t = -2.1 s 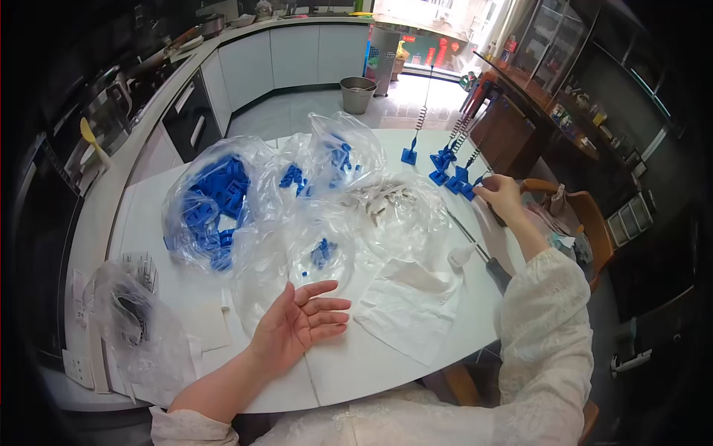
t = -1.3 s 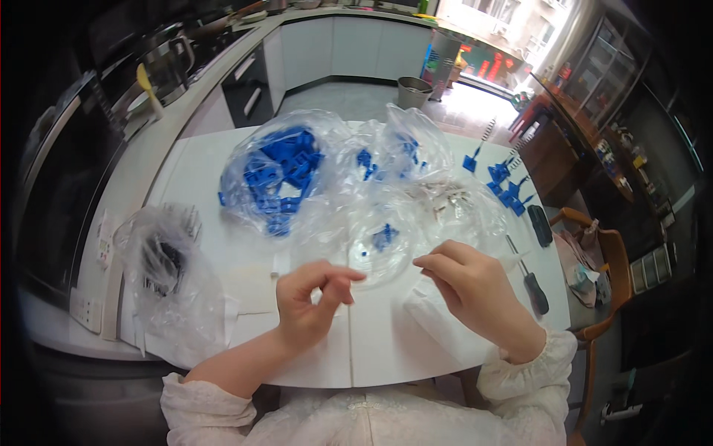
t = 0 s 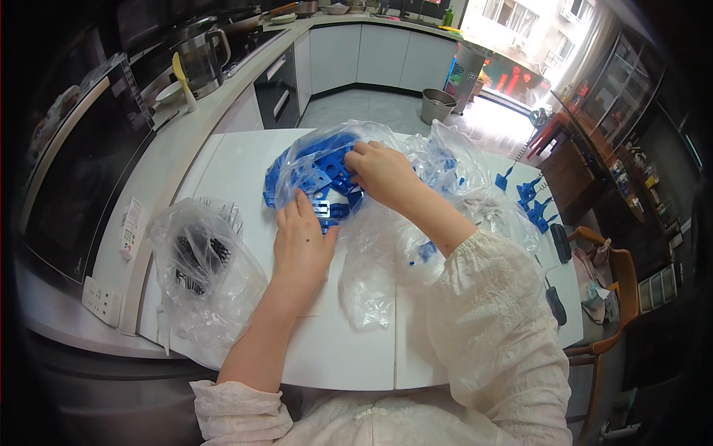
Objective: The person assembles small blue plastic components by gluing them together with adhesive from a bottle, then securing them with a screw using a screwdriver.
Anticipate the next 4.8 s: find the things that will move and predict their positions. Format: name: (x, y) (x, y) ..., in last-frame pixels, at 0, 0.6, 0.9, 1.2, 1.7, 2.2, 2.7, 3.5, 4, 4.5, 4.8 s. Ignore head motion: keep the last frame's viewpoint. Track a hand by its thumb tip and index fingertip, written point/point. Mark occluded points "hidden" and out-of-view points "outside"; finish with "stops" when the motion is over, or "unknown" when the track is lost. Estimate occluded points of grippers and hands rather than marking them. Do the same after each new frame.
blue slotted plastic base: hidden (308, 180) (315, 185) (321, 191) (392, 272) (418, 318) (418, 319) (422, 334) (424, 341) stops
blue plate with round hole: hidden hidden hidden hidden (432, 251) (447, 323) (446, 321) (448, 336) (431, 295) (420, 280) (421, 283)
small white glue bottle: (533, 277) (533, 277) (533, 277) (533, 277) (533, 277) (533, 277) (533, 277) (543, 280) (504, 251) (474, 264) (479, 267)
left hand: (331, 229)/(305, 193) (311, 186)/(304, 167) (297, 184)/(314, 162) (298, 185)/(321, 166) (398, 252)/(401, 246) (436, 339)/(438, 311) (436, 341)/(438, 309) (437, 351)/(447, 328) (422, 314)/(420, 283) (413, 297)/(408, 263) (414, 300)/(410, 266)
right hand: (357, 179)/(353, 170) (335, 158)/(340, 158) (323, 188)/(320, 181) (330, 184)/(325, 176) (448, 245)/(437, 241) (464, 311)/(458, 305) (538, 294)/(553, 290) (539, 284)/(546, 281) (507, 270)/(503, 238) (478, 277)/(474, 255) (482, 280)/(481, 255)

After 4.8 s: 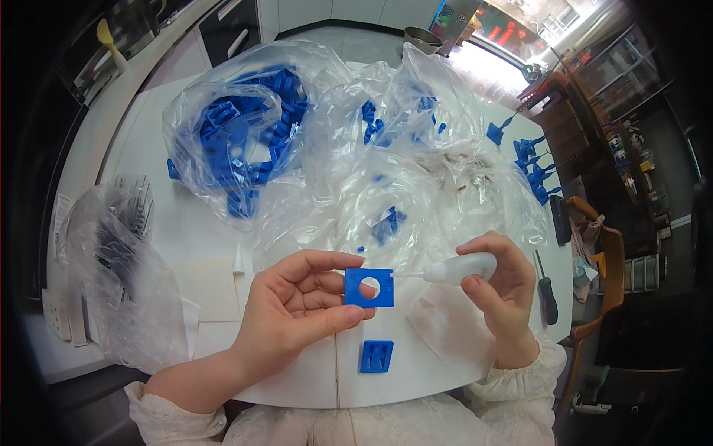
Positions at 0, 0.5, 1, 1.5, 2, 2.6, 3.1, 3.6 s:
small white glue bottle: (460, 269) (465, 277) (468, 281) (470, 286) (463, 291) (470, 287) (445, 309) (444, 310)
left hand: (356, 317)/(355, 258) (362, 323)/(359, 266) (361, 325)/(361, 270) (363, 323)/(359, 269) (362, 324)/(356, 268) (363, 325)/(357, 269) (368, 326)/(363, 275) unknown

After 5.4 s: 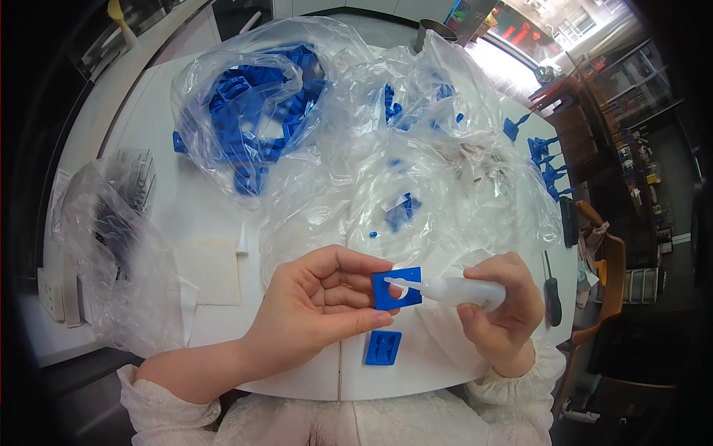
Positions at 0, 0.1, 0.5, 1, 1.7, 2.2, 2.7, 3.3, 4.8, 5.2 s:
blue slotted plastic base: (383, 348) (383, 348) (383, 348) (383, 348) (383, 348) (383, 348) (388, 355) (393, 364) (390, 306) (369, 276)
blue plate with round hole: hidden hidden (396, 286) (388, 280) (405, 303) (419, 338) (429, 341) (477, 331) (459, 340) (482, 328)
small white glue bottle: (466, 293) (471, 291) (504, 272) (573, 276) (536, 265) stops
right hand: (455, 310)/(469, 273) (460, 309)/(475, 270) (497, 290)/(509, 251) (559, 281)/(571, 264) (522, 334)/(553, 315) (398, 369)/(429, 305) (413, 369)/(441, 313) (483, 354)/(486, 304) (469, 366)/(462, 301) (472, 365)/(494, 274)

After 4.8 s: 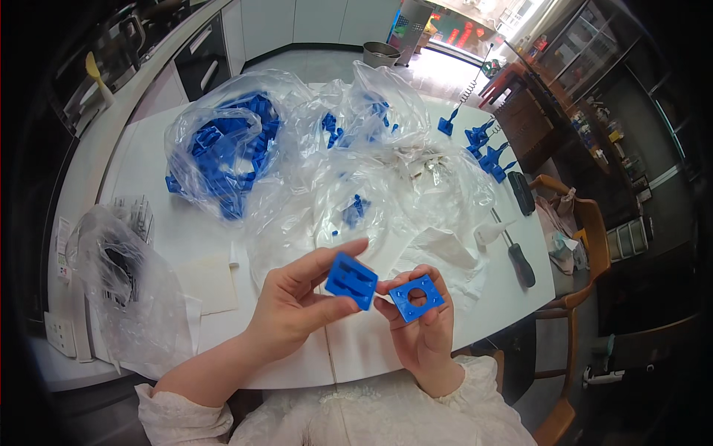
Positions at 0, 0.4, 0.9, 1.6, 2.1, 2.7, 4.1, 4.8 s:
blue slotted plastic base: (352, 280) (329, 258) (324, 246) (337, 266) (353, 272) (355, 275) (360, 292) (360, 295)
blue plate with round hole: (417, 298) (420, 272) (381, 245) (364, 257) (374, 267) (377, 272) (372, 288) (371, 289)
left hand: (354, 307)/(354, 249) (338, 278)/(324, 220) (331, 271)/(319, 217) (340, 295)/(325, 235) (355, 293)/(348, 249) (340, 271)/(361, 251) (348, 286)/(373, 266) (348, 291)/(370, 272)
right hand: (430, 315)/(413, 267) (420, 303)/(419, 230) (393, 255)/(375, 217) (364, 282)/(362, 228) (383, 284)/(369, 233) (384, 291)/(370, 248) (384, 306)/(367, 266) (383, 308)/(366, 267)

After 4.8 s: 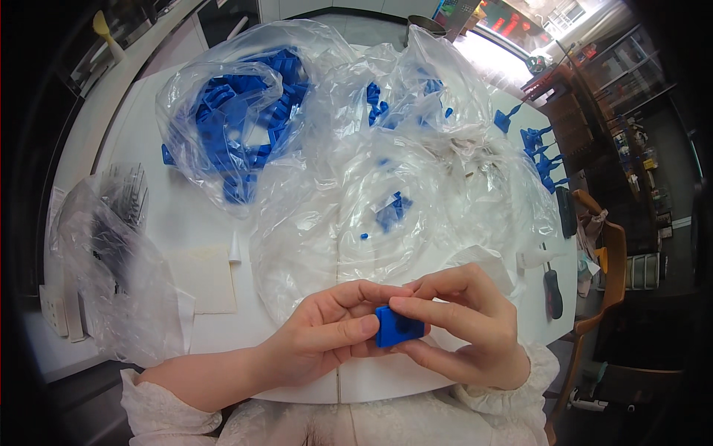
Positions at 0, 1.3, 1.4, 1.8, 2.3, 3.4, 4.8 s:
blue plate with round hole: (403, 323) (403, 327) (402, 327) (401, 327) (401, 327) (399, 325) (388, 321)
left hand: (375, 321)/(402, 293) (374, 322)/(403, 294) (374, 322)/(403, 293) (375, 323)/(405, 294) (376, 324)/(405, 294) (372, 320)/(405, 291) (369, 334)/(389, 285)

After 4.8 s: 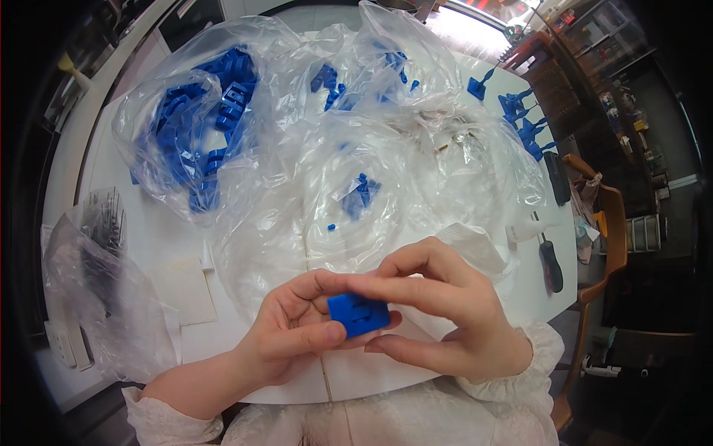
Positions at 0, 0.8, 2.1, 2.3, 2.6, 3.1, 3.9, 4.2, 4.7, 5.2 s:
blue slotted plastic base: (356, 314) (357, 301) (355, 285) (354, 286) (355, 291) (353, 290) (352, 284) (355, 290) (353, 290) (361, 300)
blue plate with round hole: (361, 314) (357, 309) (357, 292) (356, 293) (357, 297) (355, 295) (353, 291) (356, 298) (355, 297) (361, 307)
left hand: (341, 330)/(360, 276) (335, 325)/(357, 273) (334, 296)/(347, 256) (335, 298)/(347, 258) (334, 301)/(348, 265) (337, 297)/(347, 265) (343, 310)/(344, 258) (345, 316)/(347, 264) (333, 299)/(346, 264) (344, 316)/(353, 281)
right hand: (389, 336)/(365, 285) (389, 305)/(392, 292) (381, 290)/(385, 284) (380, 287)/(382, 277) (378, 292)/(380, 279) (376, 288)/(379, 284) (370, 304)/(370, 271) (374, 308)/(370, 279) (370, 309)/(369, 280) (369, 310)/(378, 295)

